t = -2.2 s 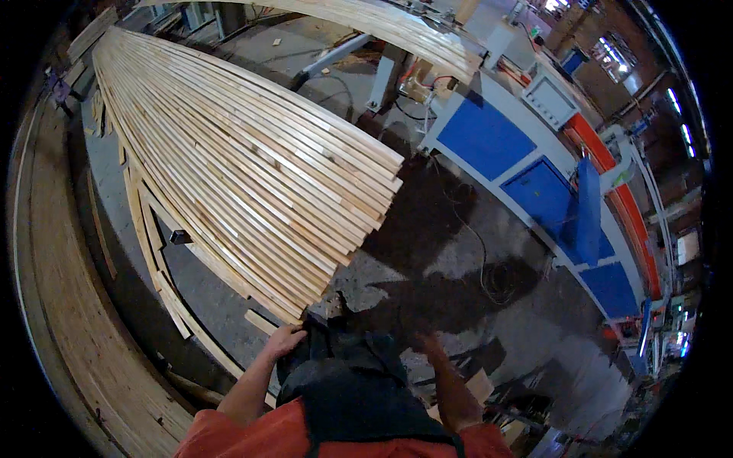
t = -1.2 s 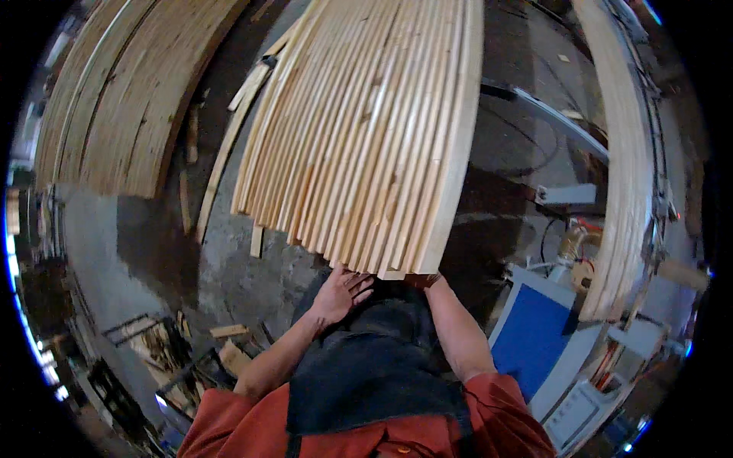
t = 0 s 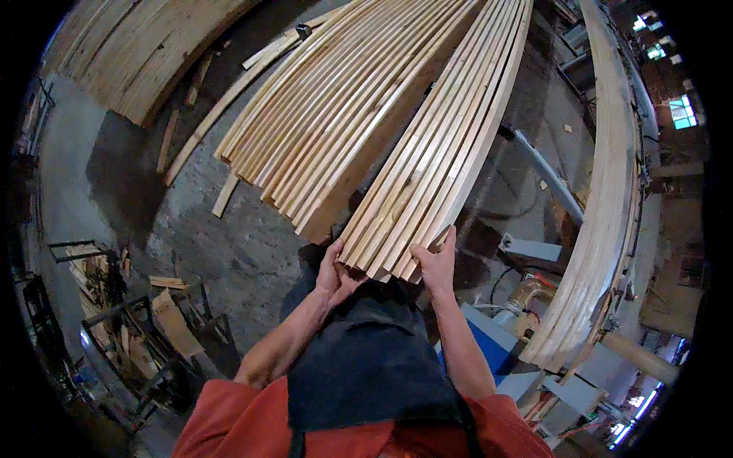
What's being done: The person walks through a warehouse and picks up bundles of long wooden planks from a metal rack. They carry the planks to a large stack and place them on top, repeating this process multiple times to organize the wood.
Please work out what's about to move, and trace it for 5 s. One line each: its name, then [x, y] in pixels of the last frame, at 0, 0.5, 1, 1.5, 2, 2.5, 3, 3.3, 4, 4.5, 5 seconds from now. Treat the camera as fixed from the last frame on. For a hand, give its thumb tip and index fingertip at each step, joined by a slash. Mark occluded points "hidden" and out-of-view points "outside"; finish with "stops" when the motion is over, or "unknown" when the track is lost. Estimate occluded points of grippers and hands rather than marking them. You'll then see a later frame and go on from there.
wide bundle of long wooden planks: [447, 149] [444, 127] [454, 118] [451, 109] [455, 108] [466, 92] [478, 68] [432, 15] [380, 4] outside outside
left hand: [337, 238]/[359, 238] [341, 239]/[361, 239] [342, 237]/[362, 238] [293, 215]/[310, 216] [322, 225]/[333, 238] [342, 206]/[343, 218] [371, 218]/[358, 230] [313, 162]/[301, 179] [267, 131]/[279, 138] [259, 134]/[261, 137] [259, 141]/[275, 125]
right hand: [413, 244]/[446, 222] [404, 246]/[399, 224] [371, 228]/[367, 205] [344, 242]/[341, 212] [457, 219]/[453, 203] [411, 238]/[396, 231] [472, 240]/[457, 220] [439, 199]/[422, 178] [408, 170]/[385, 142] [403, 158]/[379, 126] [379, 158]/[361, 131]

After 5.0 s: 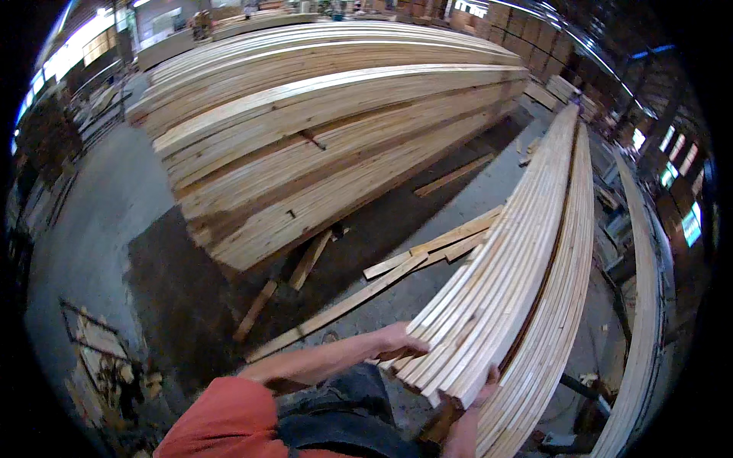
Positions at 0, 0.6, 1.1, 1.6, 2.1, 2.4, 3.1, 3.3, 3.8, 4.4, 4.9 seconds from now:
wide bundle of long wooden planks: [515, 252] [502, 237] [506, 250] [496, 259] [474, 265] [466, 263] [438, 242] [443, 239] [454, 212] stops
left hand: [428, 347]/[433, 337] [409, 340]/[408, 334] [421, 340]/[419, 337] [404, 339]/[400, 341] [349, 351]/[353, 350] [358, 364]/[370, 360] [347, 338]/[357, 334] [351, 340]/[356, 336] [357, 350]/[354, 335] [354, 342]/[356, 337] [397, 375]/[396, 369]
right hand: [493, 366]/[480, 348] [460, 363]/[451, 350] [488, 355]/[473, 340] [474, 347]/[457, 335] [453, 331]/[432, 322] [433, 312]/[415, 308] [418, 297]/[419, 293] [440, 268]/[443, 268] [437, 246]/[449, 240] [423, 243]/[437, 237] [429, 344]/[436, 336]

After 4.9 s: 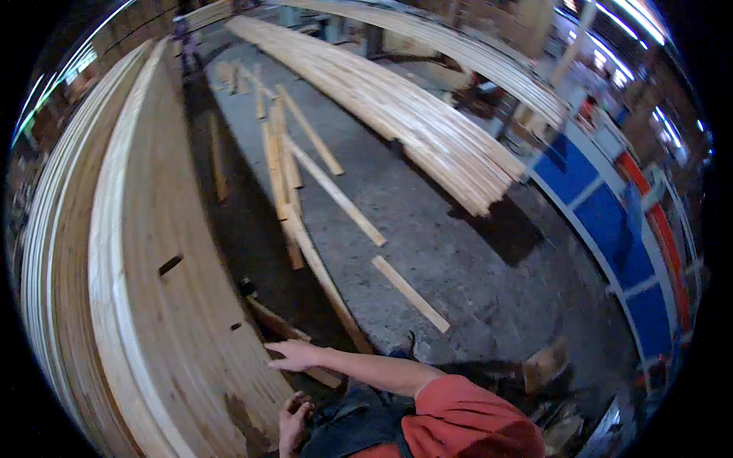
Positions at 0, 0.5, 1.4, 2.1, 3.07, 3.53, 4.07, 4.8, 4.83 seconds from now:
narrow bundle of long wooden planks: [395, 97] [395, 97] [395, 97] [466, 135] [462, 118] [458, 120] [457, 119] stops
small bundle of long wooden planks: [372, 120] [372, 120] [372, 120] [372, 120] [372, 120] [372, 120] [446, 145] [447, 135] [445, 135]
left hand: [310, 405]/[305, 396] [433, 307]/[427, 294] [517, 211]/[512, 209] [523, 193]/[508, 197] [523, 181]/[517, 183] [494, 202]/[494, 202] [492, 201]/[487, 199] [492, 189]/[497, 193] [491, 187]/[496, 192]
right hand: [272, 366]/[269, 345] [476, 311]/[474, 309] [530, 208]/[527, 210] [516, 177]/[512, 162] [503, 160]/[497, 169] [504, 156]/[498, 166] [503, 158]/[496, 169] [509, 148]/[502, 160] [509, 146]/[502, 159]

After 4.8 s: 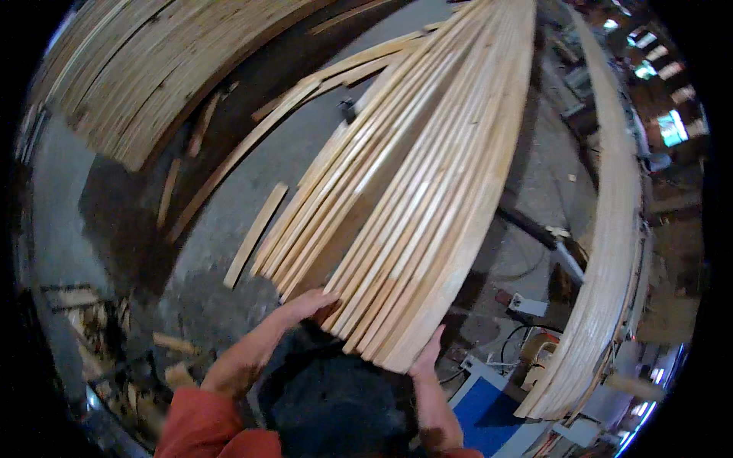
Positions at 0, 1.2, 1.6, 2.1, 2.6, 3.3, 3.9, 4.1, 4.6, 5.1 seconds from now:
narrow bundle of long wooden planks: [464, 195] [531, 168] [521, 168] [509, 163] [503, 169] [511, 167] [520, 177] [518, 175] [502, 162] [477, 156]
small bundle of long wooden planks: [418, 189] [502, 151] [499, 145] [489, 141] [469, 139] [472, 117] stops
left hand: [336, 293]/[336, 306] [395, 333]/[392, 340] [385, 326]/[384, 332] [364, 313]/[358, 319] [342, 289]/[343, 297] [360, 326]/[355, 293] [333, 293]/[314, 263] [338, 295]/[322, 263] [346, 310]/[340, 276] [342, 313]/[345, 281]
right hand: [442, 325]/[420, 314] [468, 345]/[449, 328] [456, 342]/[436, 326] [439, 333]/[415, 321] [437, 330]/[412, 317] [437, 335]/[417, 320] [449, 342]/[430, 329] [445, 340]/[426, 328] [416, 327]/[406, 317] [398, 302]/[383, 292]

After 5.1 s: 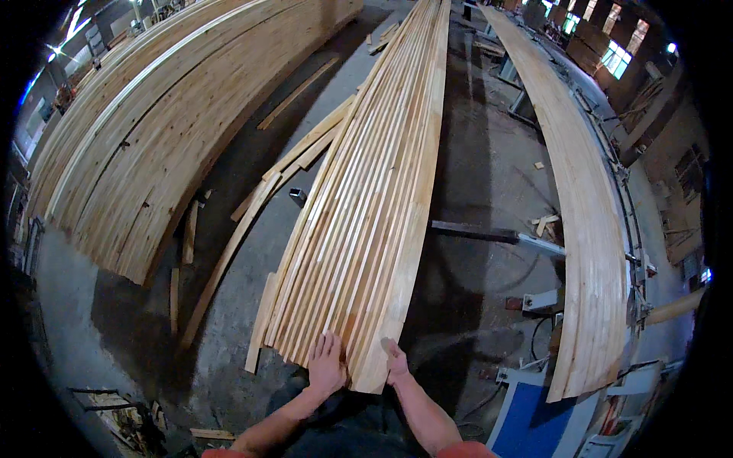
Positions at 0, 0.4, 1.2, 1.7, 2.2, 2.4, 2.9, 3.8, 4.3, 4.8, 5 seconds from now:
narrow bundle of long wooden planks: [410, 200] [408, 229] [423, 213] [317, 180] [294, 174] [267, 161] [180, 121] hidden hidden hidden hidden
left hand: [343, 364]/[336, 337] [359, 367]/[353, 341] [396, 375]/[398, 363] [274, 328]/[280, 338] [236, 285]/[248, 298] [228, 264]/[247, 274] [127, 269]/[144, 270] unknown
right hand: [390, 342]/[374, 338] [405, 344]/[390, 339] [453, 348]/[425, 328] [335, 313]/[315, 292] [300, 276]/[288, 270] [281, 243]/[272, 238] [179, 206]/[176, 201] unknown

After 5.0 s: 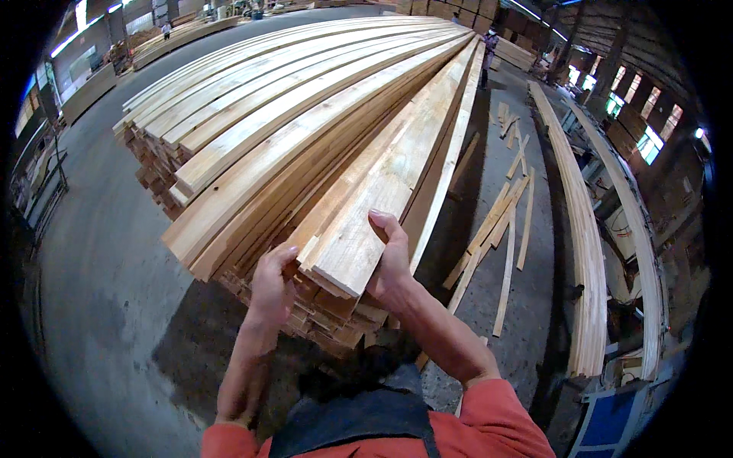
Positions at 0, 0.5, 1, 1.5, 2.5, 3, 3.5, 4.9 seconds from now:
narrow bundle of long wooden planks: [401, 155] [319, 174] [322, 169] [326, 152] [326, 152] hidden hidden hidden
small bundle of long wooden planks: [588, 223] [588, 223] [588, 223] [588, 223] [588, 223] [588, 223] [586, 317] [621, 277]
left hand: [290, 247]/[305, 248] [245, 336]/[267, 347] [271, 324]/[281, 324] [313, 365]/[312, 362] [452, 361]/[448, 365] [472, 358]/[470, 356] [577, 349]/[572, 350] [614, 351]/[609, 354]
right hand: [376, 211]/[349, 211] [320, 226]/[325, 240] [319, 162]/[320, 164] [331, 213]/[336, 201] [512, 418]/[505, 416] [574, 382]/[573, 391] [576, 375]/[578, 375] [608, 345]/[600, 344]

